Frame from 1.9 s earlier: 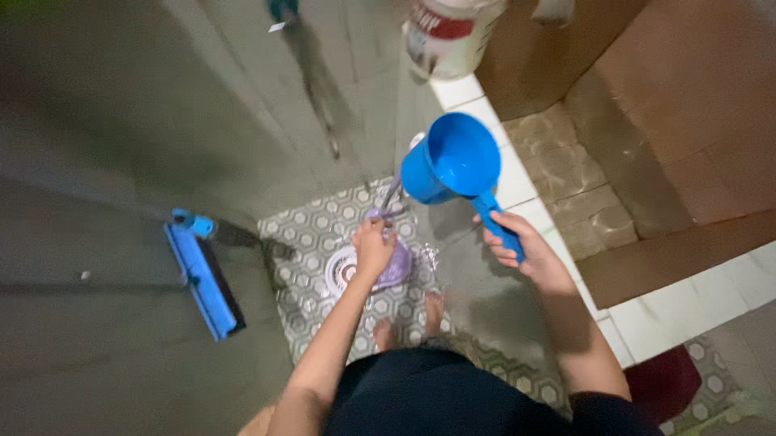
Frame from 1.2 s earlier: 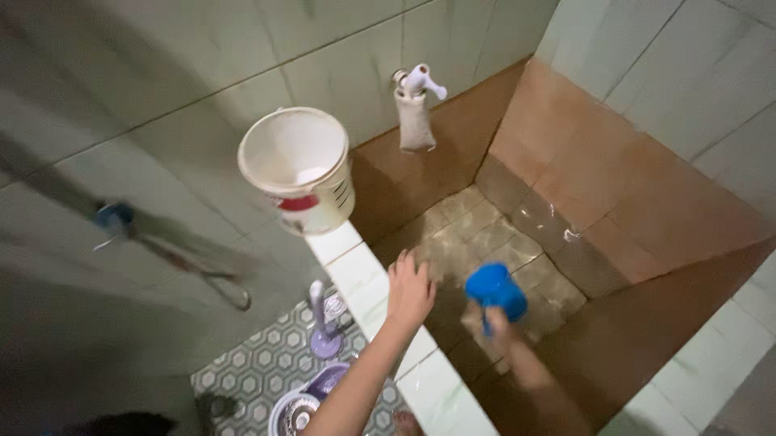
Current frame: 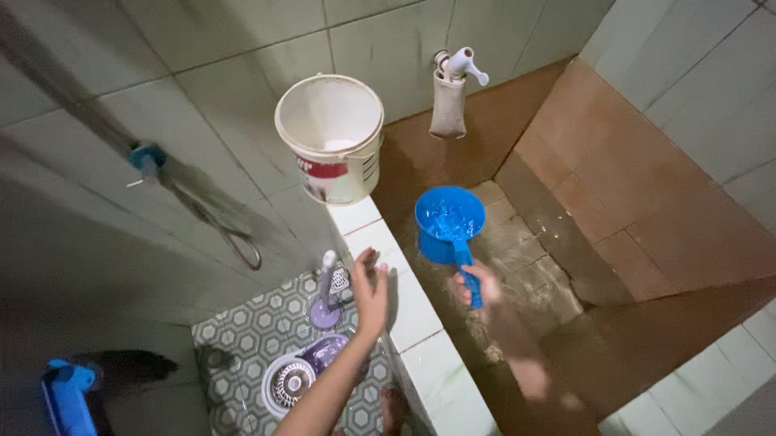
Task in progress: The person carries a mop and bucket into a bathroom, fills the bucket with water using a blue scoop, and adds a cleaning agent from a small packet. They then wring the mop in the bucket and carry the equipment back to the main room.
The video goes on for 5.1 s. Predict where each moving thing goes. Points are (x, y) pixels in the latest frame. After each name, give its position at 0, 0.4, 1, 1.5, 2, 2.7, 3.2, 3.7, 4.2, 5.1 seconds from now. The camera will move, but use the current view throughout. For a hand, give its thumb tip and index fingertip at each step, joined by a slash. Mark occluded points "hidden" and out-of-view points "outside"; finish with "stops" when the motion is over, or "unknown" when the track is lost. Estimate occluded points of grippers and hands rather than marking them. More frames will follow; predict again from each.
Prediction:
blue water scoop: (450, 225) (379, 266) (348, 366) (370, 377) (339, 352) (397, 268) (412, 265) stops
left hand: (383, 265)/(369, 249) (308, 318)/(292, 307) (241, 389)/(220, 378) (234, 403)/(215, 394) (249, 400)/(232, 385) (318, 352)/(304, 333) (365, 332)/(356, 309) (271, 346)/(262, 333) (261, 378)/(256, 372) (291, 390)/(277, 397)
right hand: (467, 269)/(464, 269) (445, 340)/(432, 343) (366, 394)/(370, 390) (373, 401)/(381, 398) (383, 401)/(380, 403) (429, 351)/(420, 351) (398, 332)/(378, 327) (345, 309)/(343, 311) (336, 292)/(351, 283) (319, 290)/(326, 294)

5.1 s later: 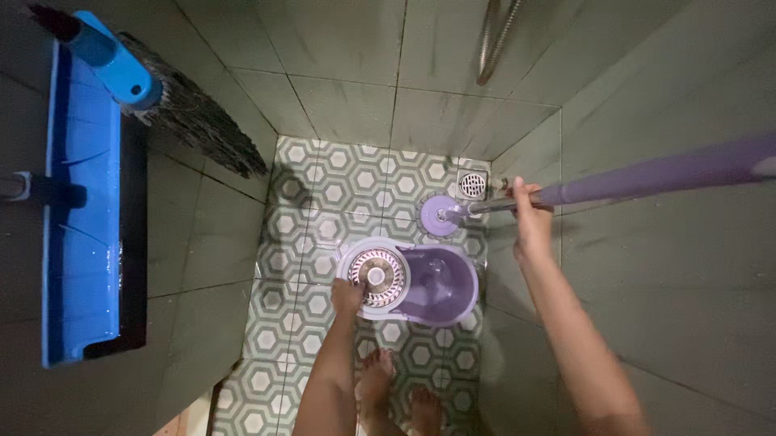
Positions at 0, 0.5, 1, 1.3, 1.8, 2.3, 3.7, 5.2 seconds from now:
purple spin mop bucket: (409, 282) (406, 281) (397, 293) (386, 327) outside outside outside outside
purple-handled mop: (540, 197) (550, 200) (648, 203) (758, 257) hidden hidden hidden outside
left hand: (364, 281)/(343, 278) (373, 266)/(368, 261) (408, 273)/(401, 283) (403, 295)/(400, 299) (328, 390)/(333, 391) outside outside outside
right hand: (517, 182)/(519, 194) (519, 188)/(519, 194) (589, 187)/(586, 196) (658, 217)/(651, 238) outside outside unknown

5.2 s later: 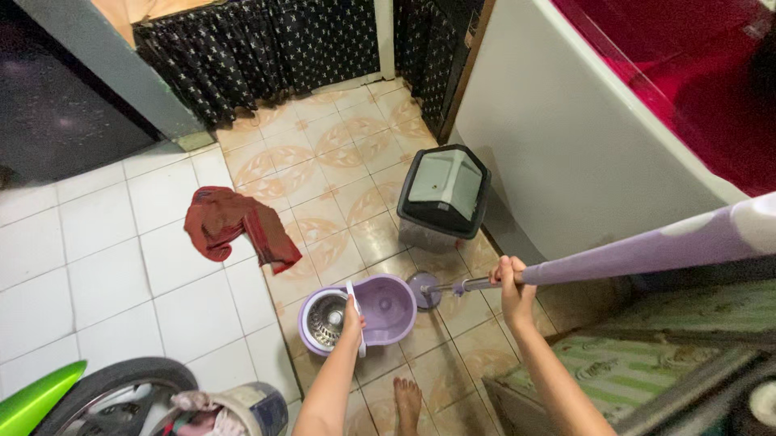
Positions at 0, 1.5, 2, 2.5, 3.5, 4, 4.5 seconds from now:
purple spin mop bucket: (358, 315) (358, 292) stops
purple-handled mop: (524, 276) (563, 225) (587, 196) (577, 195) (565, 191) (546, 207) (540, 208)
left hand: (350, 290)/(356, 296) (530, 248)/(520, 216) (579, 218)/(581, 176) (572, 211)/(569, 173) (578, 194)/(569, 161) (553, 205)/(550, 176) (546, 217)/(548, 184)
right hand: (505, 259)/(502, 280) (550, 218)/(556, 221) (574, 189)/(583, 195) (566, 191)/(580, 190) (571, 192)/(584, 186) (565, 189)/(584, 187) (553, 193)/(572, 186)

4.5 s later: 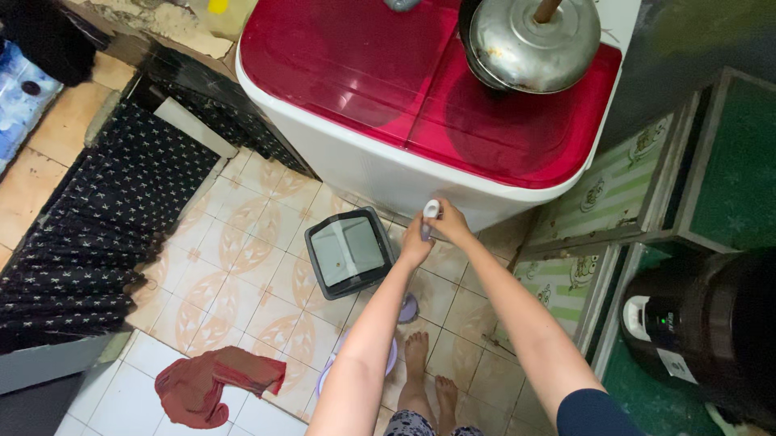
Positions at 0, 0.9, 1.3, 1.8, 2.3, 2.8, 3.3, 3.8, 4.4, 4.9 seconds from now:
purple-handled mop: (424, 236) (420, 258) stops
green cleaning agent packet: hidden hidden hidden hidden outside outside outside outside outside (713, 304)
left hand: (433, 240)/(417, 211) (459, 234)/(448, 219) (604, 253)/(607, 232) outside outside outside outside outside outside (672, 315)/(680, 296)
right hand: (424, 221)/(435, 199) (458, 222)/(468, 205) (609, 261)/(614, 246) outside outside outside outside outside outside outside

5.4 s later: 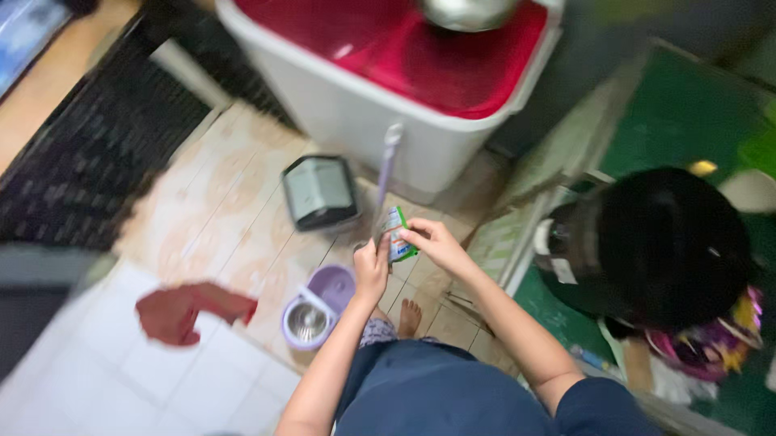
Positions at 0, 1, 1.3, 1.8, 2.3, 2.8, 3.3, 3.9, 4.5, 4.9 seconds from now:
green cleaning agent packet: (399, 235) (330, 321) (332, 321) (326, 319) (326, 326) (319, 328) (334, 310) (334, 276) (329, 278) (326, 278)
left hand: (387, 237)/(393, 243) (320, 319)/(325, 328) (324, 319)/(333, 328) (322, 315)/(333, 327) (326, 333)/(332, 334) (320, 337)/(323, 340) (331, 327)/(334, 330) (302, 334)/(306, 333) stops
right hand: (402, 234)/(397, 234) (332, 336)/(331, 334) (331, 332)/(335, 332) (331, 323)/(333, 328) (328, 333)/(327, 333) (318, 335)/(318, 337) (334, 312)/(340, 309) (344, 277)/(347, 276) (339, 279)/(343, 280) (334, 282)/(339, 282)

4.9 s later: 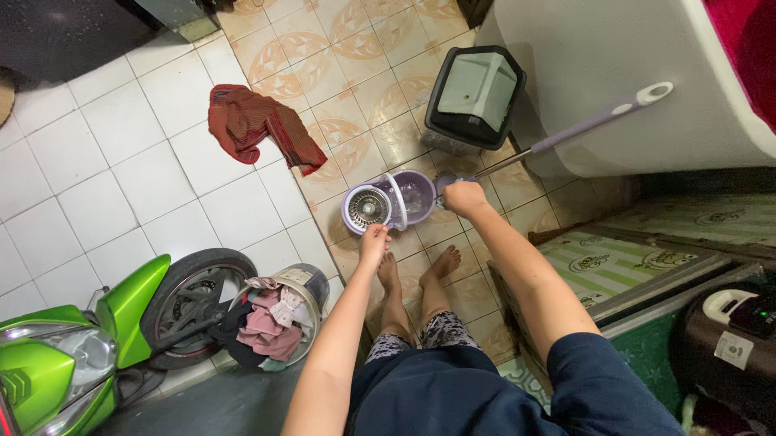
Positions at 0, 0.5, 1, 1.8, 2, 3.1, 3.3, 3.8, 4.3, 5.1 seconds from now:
green cleaning agent packet: (444, 190) (431, 211) (426, 221) (427, 215) (424, 217) (431, 229) (427, 220) (430, 218) (508, 139) hidden
left hand: (386, 225)/(389, 226) (408, 225)/(407, 226) (418, 227)/(418, 231) (422, 226)/(420, 228) (419, 232)/(417, 230) (419, 214)/(417, 224) (418, 214)/(416, 222) (417, 203)/(412, 210) (465, 162)/(456, 148) (473, 130)/(467, 118)
right hand: (450, 200)/(452, 202) (439, 203)/(436, 208) (421, 238)/(418, 232) (419, 227)/(415, 220) (421, 217)/(419, 217) (422, 215)/(422, 217) (424, 209)/(423, 212) (437, 218)/(434, 217) (517, 139)/(518, 133) (478, 107)/(514, 81)

